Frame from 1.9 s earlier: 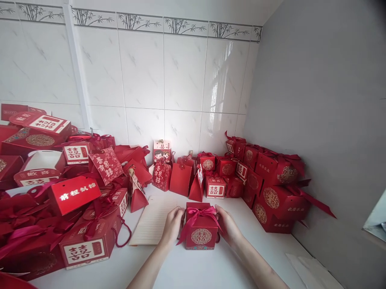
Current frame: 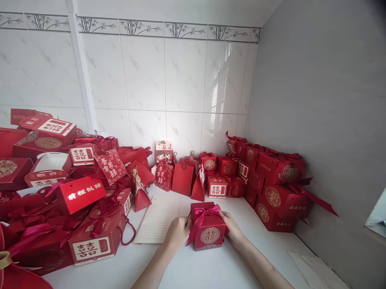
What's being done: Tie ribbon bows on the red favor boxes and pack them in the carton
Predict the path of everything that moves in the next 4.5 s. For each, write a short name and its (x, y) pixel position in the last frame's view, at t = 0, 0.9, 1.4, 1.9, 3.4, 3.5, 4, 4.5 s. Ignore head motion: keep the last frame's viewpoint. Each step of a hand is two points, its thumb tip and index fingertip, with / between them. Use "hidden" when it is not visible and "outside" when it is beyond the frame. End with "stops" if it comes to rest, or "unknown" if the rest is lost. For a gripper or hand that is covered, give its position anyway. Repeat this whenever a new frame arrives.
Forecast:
left hand: (193, 218)/(187, 232) (188, 209)/(186, 221) (195, 207)/(191, 217) (193, 206)/(186, 218) (193, 208)/(183, 218) stops
right hand: (214, 209)/(215, 220) (220, 201)/(222, 216) (213, 205)/(220, 218) (215, 204)/(222, 217) (212, 206)/(220, 219) (212, 207)/(220, 219) stops

